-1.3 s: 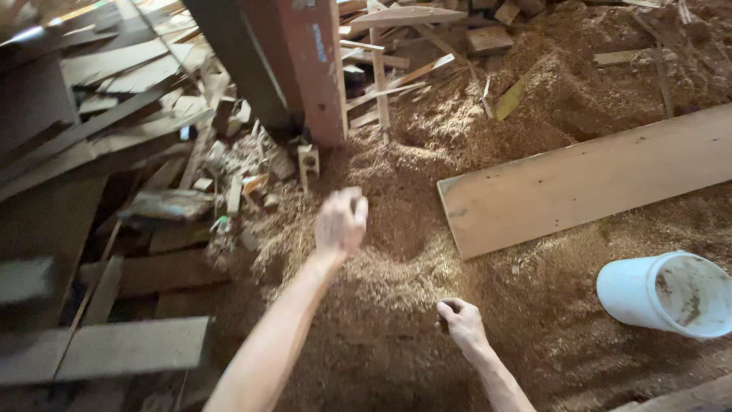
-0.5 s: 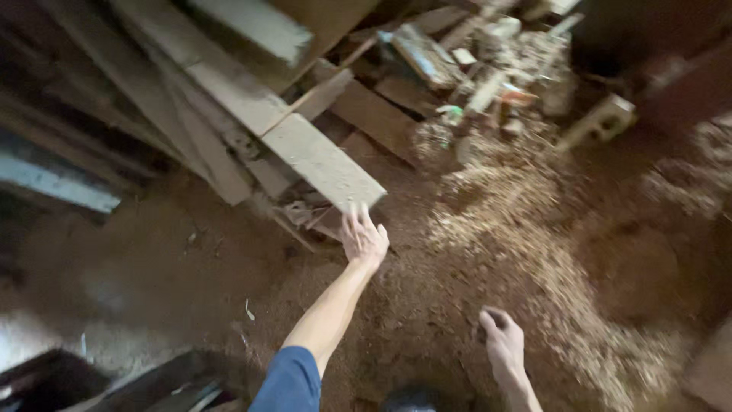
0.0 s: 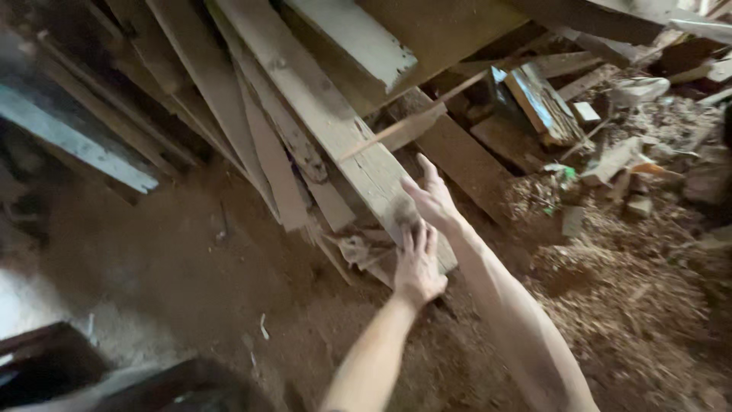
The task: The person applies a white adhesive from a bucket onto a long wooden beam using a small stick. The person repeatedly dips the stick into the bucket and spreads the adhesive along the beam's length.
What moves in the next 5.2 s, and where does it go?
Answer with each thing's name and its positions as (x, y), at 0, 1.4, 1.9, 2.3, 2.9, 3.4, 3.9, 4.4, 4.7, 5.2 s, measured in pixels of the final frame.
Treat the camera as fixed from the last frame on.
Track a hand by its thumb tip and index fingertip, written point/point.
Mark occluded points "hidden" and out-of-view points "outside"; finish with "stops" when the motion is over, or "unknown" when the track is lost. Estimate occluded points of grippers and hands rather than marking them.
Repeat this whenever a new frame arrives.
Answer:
flat wooden spreading stick: (412, 118) outside outside outside outside outside outside outside outside outside
left hand: (444, 280)/(429, 225) outside outside outside outside unknown
right hand: (402, 180)/(421, 153) outside outside outside outside unknown

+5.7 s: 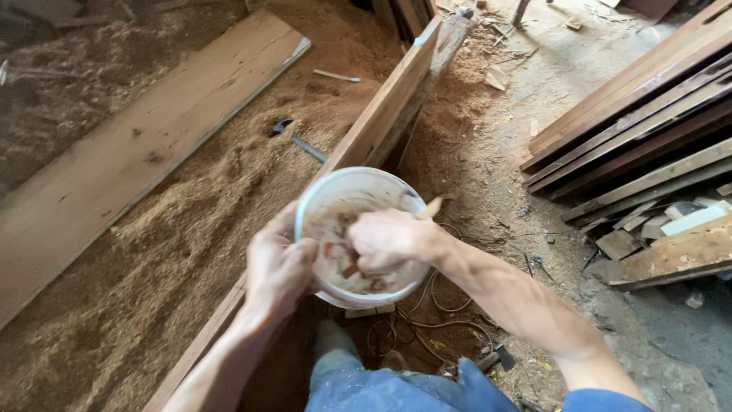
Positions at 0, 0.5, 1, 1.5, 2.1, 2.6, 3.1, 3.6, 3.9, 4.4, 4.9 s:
white plastic glue bucket: (361, 237) (454, 180) (444, 147) (450, 124) (456, 114) (448, 127) (445, 129) (444, 139) (446, 135) stops
flat wooden spreading stick: (395, 238) (483, 189) (460, 98) (445, 79) (450, 80) (445, 76) (443, 93) (461, 67) (457, 69) (458, 75) (449, 78)
left hand: (311, 243)/(323, 201) (416, 194)/(415, 168) (420, 172)/(411, 156) (443, 156)/(417, 152) (453, 145)/(425, 144) (447, 158)/(419, 161) (446, 160)/(416, 164) (443, 170)/(414, 171) (444, 165)/(415, 167) stops
right hand: (373, 263)/(370, 258) (498, 192)/(489, 190) (468, 105)/(463, 100) (452, 86)/(448, 77) (460, 83)/(455, 79) (455, 84)/(448, 81) (454, 91)/(446, 90) (470, 74)/(465, 69) (466, 76)/(460, 75) (464, 76)/(458, 75) (459, 85)/(453, 81)

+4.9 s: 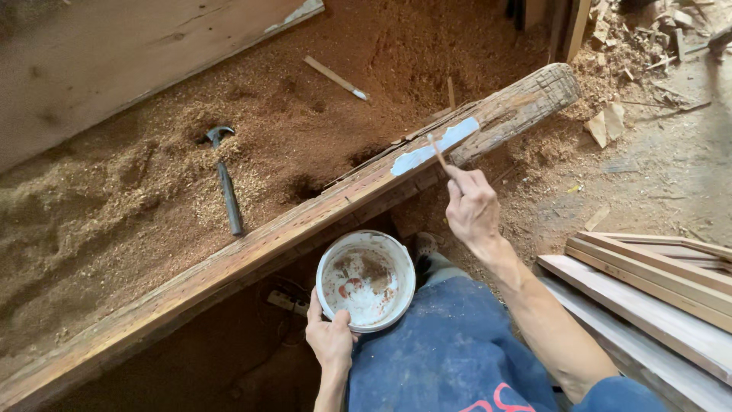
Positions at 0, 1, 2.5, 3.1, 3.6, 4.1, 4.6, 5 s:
white plastic glue bucket: (365, 280) (361, 281) (343, 285) (336, 289) (334, 294) (331, 300) (347, 279) (347, 275)
flat wooden spreading stick: (443, 161) (472, 144) (409, 143) (410, 172) (365, 276) (355, 301) (373, 197) (378, 198)
left hand: (343, 314)/(319, 283) (339, 315)/(314, 284) (323, 320)/(300, 291) (314, 326)/(292, 295) (313, 328)/(287, 295) (309, 334)/(284, 299) (318, 312)/(296, 275) (315, 312)/(292, 275)
right hand: (450, 185)/(447, 169) (479, 162)/(480, 149) (421, 147)/(411, 148) (420, 196)/(417, 177) (391, 286)/(376, 276) (370, 304)/(361, 297) (390, 215)/(383, 200) (399, 214)/(391, 199)

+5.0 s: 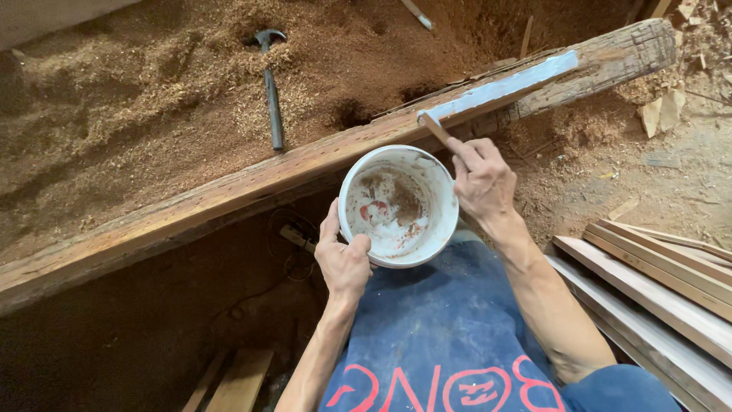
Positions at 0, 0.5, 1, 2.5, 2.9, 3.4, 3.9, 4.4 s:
white plastic glue bucket: (399, 206) (409, 197) (402, 201) (389, 217) (382, 226) (373, 220) (350, 221) (363, 220)
flat wooden spreading stick: (443, 135) (467, 132) (440, 133) (401, 216) (386, 238) (434, 161) (426, 144) (456, 124)
left hand: (362, 237)/(341, 196) (368, 218)/(345, 174) (364, 222)/(343, 183) (350, 245)/(331, 203) (349, 245)/(332, 205) (336, 245)/(306, 206) (327, 260)/(288, 233) (330, 243)/(301, 209)
right hand: (462, 155)/(457, 138) (480, 153)/(477, 135) (458, 155)/(451, 140) (418, 229)/(411, 220) (395, 236)/(391, 230) (457, 177)/(445, 165) (443, 165)/(440, 150) (465, 152)/(463, 136)

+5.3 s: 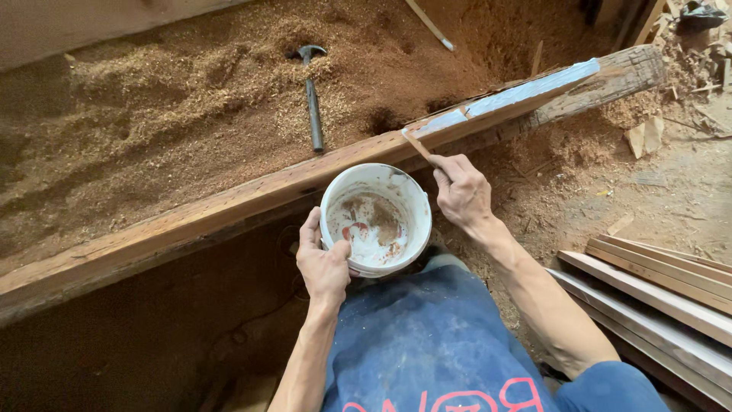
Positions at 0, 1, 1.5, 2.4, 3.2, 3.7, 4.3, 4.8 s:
white plastic glue bucket: (375, 219) (377, 227) (382, 230) (378, 229) (377, 234) (376, 235) (376, 237) (368, 237)
flat wooden spreading stick: (423, 151) (465, 137) (429, 152) hidden (417, 152) (400, 158) (461, 143) (363, 172)
left hand: (344, 241)/(318, 209) (346, 248)/(320, 216) (351, 248)/(327, 217) (347, 258)/(324, 220) (347, 257)/(325, 226) stops
right hand: (439, 172)/(436, 159) (468, 160)/(466, 148) (436, 169)/(432, 156) (379, 232)/(381, 227) (431, 169)/(429, 155) (412, 176)/(407, 163) (466, 166)/(467, 149) (379, 190)/(371, 175)

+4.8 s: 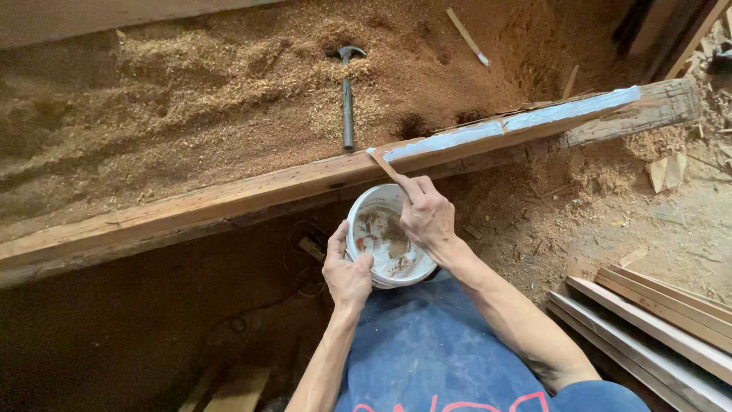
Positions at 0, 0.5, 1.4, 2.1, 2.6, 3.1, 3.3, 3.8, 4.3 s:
white plastic glue bucket: (389, 237) (392, 234) (398, 238) (401, 234) (366, 234) (356, 262) (356, 252) stops
flat wooden spreading stick: (391, 173) (440, 154) (469, 163) (444, 162) (385, 218) (426, 262) (425, 263) (388, 208) (427, 164)
left hand: (367, 254)/(345, 223) (364, 254)/(342, 224) (367, 255)/(346, 225) (372, 253)/(352, 222) (342, 263)/(320, 231) (329, 281)/(311, 249) (328, 280)/(313, 245) (323, 270)/(305, 241) (324, 276)/(301, 251)
right hand: (405, 192)/(398, 177) (445, 175)/(445, 159) (480, 180)/(481, 166) (448, 183)/(449, 168) (395, 231)/(382, 222) (375, 268)/(381, 270) (372, 269)/(379, 267) (404, 225)/(398, 214) (428, 183)/(430, 169)

